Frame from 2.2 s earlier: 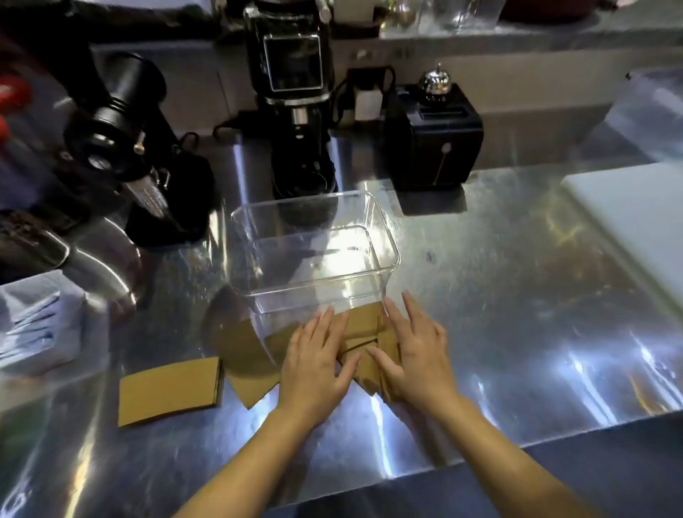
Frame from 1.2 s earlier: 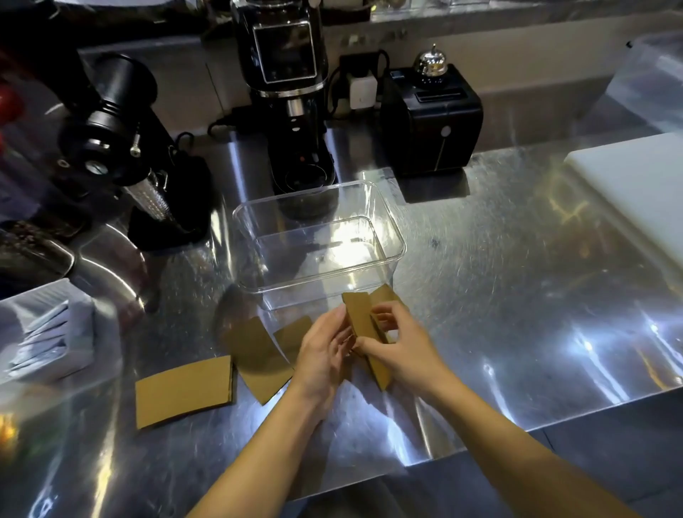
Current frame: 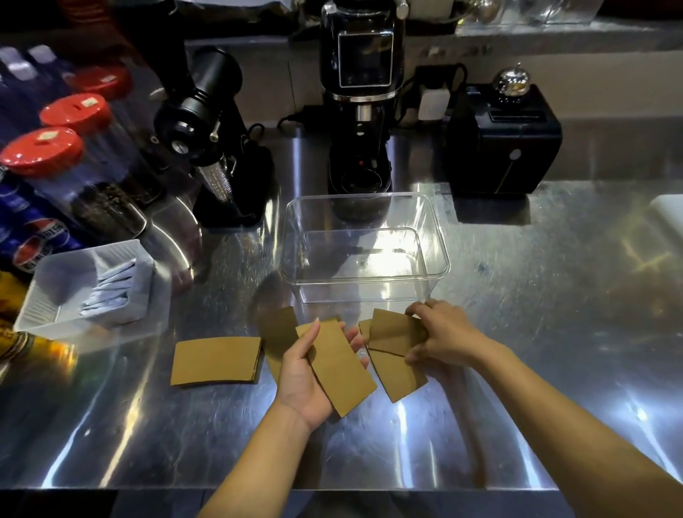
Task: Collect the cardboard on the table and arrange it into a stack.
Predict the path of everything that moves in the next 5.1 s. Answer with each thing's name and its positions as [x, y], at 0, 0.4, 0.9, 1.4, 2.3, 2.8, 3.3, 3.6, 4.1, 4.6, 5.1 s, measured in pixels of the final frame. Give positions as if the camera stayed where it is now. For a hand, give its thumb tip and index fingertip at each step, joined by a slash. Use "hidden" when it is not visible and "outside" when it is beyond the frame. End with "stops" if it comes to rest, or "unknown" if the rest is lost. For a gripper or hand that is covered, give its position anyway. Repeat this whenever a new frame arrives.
brown cardboard sleeve: [337, 366] [344, 364] [356, 386] [346, 372] [321, 360] [333, 356] [330, 356] [312, 363] [271, 365] [282, 363] [287, 363]
brown cardboard sleeve: [396, 332] [400, 325] [375, 349] [401, 348] [320, 356] [331, 353] hidden hidden hidden hidden hidden
brown cardboard sleeve: [395, 368] [395, 368] [395, 368] [395, 368] [382, 345] [396, 337] [336, 341] [306, 356] [261, 360] [272, 361] hidden
brown cardboard sleeve: [320, 334] [320, 334] [320, 334] [320, 334] [320, 334] hidden hidden hidden [333, 353] [353, 344] [295, 357]
left hand: [325, 320]/[352, 323] [328, 315]/[356, 321] [370, 344]/[381, 337] [348, 319]/[382, 333] [328, 320]/[349, 318] [338, 318]/[352, 316] [343, 325]/[363, 325] [325, 333]/[340, 321] [273, 331]/[285, 323] [285, 328]/[297, 322] [285, 328]/[310, 327]
right hand: [403, 355]/[406, 311] [402, 314]/[409, 315] [373, 334]/[368, 322] [400, 300]/[387, 300] [370, 366]/[404, 331] [400, 342]/[405, 345] [351, 339]/[352, 335] [330, 343]/[335, 342] [321, 376]/[364, 348] [363, 344]/[374, 354] [307, 363]/[319, 364]

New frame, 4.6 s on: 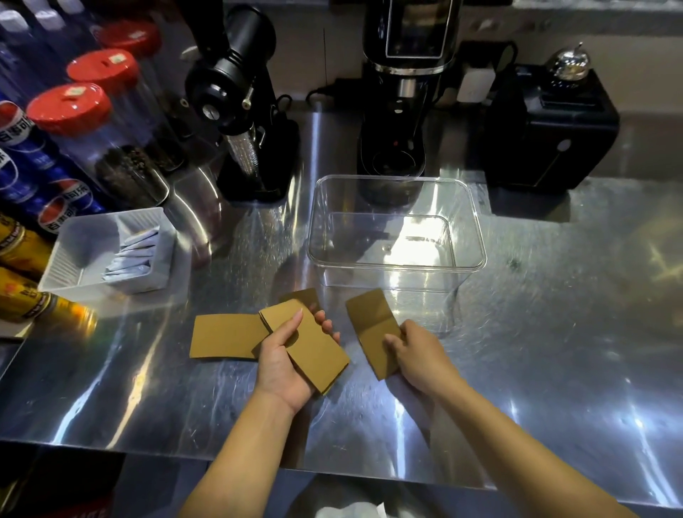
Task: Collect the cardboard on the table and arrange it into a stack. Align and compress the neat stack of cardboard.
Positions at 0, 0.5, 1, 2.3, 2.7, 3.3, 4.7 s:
brown cardboard sleeve: [305, 346] [311, 347] [253, 366] [313, 352] [354, 346] [383, 344] [361, 333]
brown cardboard sleeve: [376, 332] [319, 341] [254, 364] hidden hidden hidden hidden
brown cardboard sleeve: [302, 301] [292, 320] [285, 335] [311, 357] hidden hidden hidden
left hand: [310, 311]/[322, 305] [312, 311]/[337, 312] [255, 337]/[260, 318] [329, 328]/[341, 322] [372, 359]/[357, 308] [396, 351]/[370, 315] [338, 301]/[340, 319]
right hand: [386, 333]/[397, 344] [332, 348]/[343, 350] [313, 340]/[337, 335] [337, 338]/[344, 344] [369, 328]/[371, 301] [402, 320]/[403, 338] [371, 326]/[385, 315]

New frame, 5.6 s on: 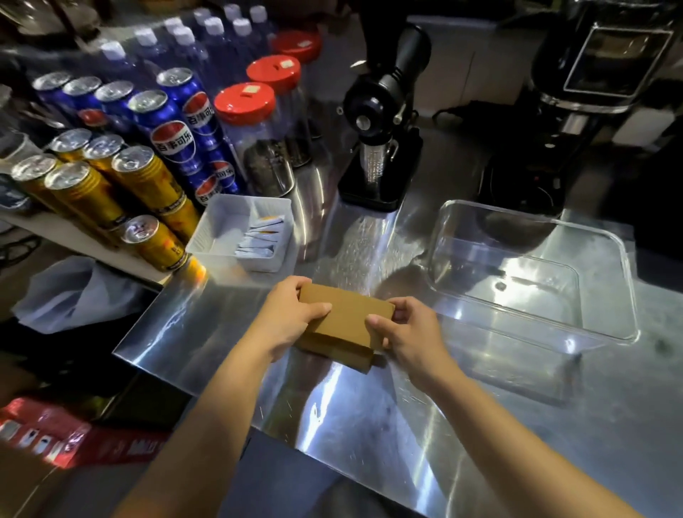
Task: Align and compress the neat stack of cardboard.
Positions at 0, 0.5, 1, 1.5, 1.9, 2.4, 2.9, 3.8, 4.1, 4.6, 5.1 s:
brown cardboard sleeve: [345, 315] [340, 329] [338, 335] [373, 342] [405, 349] [407, 347] [418, 343] [406, 349] [408, 353] [421, 359] [427, 345]
stack of brown cardboard sleeves: [336, 349] [336, 349] [336, 345] [375, 342] [408, 348] [411, 346] [423, 342] [410, 350] [411, 354] [423, 360] [429, 345]
left hand: [330, 301]/[315, 277] [327, 317]/[306, 290] [335, 337]/[319, 335] [362, 353]/[345, 322] [397, 354]/[378, 307] [373, 308]/[388, 323] [390, 308]/[400, 312] [390, 377]/[379, 331] [386, 373]/[378, 345] [388, 376]/[381, 349] [396, 360]/[386, 330]
right hand: [366, 314]/[378, 307] [355, 331]/[370, 328] [356, 334]/[375, 326] [382, 351]/[395, 327] [407, 367]/[430, 320] [438, 320]/[429, 322] [450, 320]/[440, 328] [451, 319]/[443, 323] [451, 323]/[440, 332] [453, 388]/[446, 345] [464, 366]/[468, 332]

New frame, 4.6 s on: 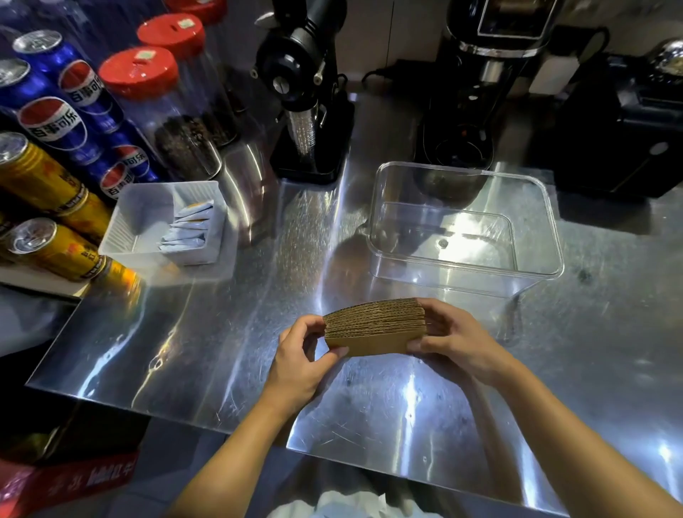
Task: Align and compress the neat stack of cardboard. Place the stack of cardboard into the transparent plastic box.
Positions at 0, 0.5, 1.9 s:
brown cardboard sleeve: [375, 327] [377, 312] [446, 215]
stack of brown cardboard sleeves: [375, 327] [377, 312] [446, 215]
left hand: [345, 350]/[333, 324] [348, 332]/[334, 303] [426, 210]/[423, 213]
right hand: [408, 348]/[397, 308] [415, 325]/[414, 291] [472, 220]/[475, 218]

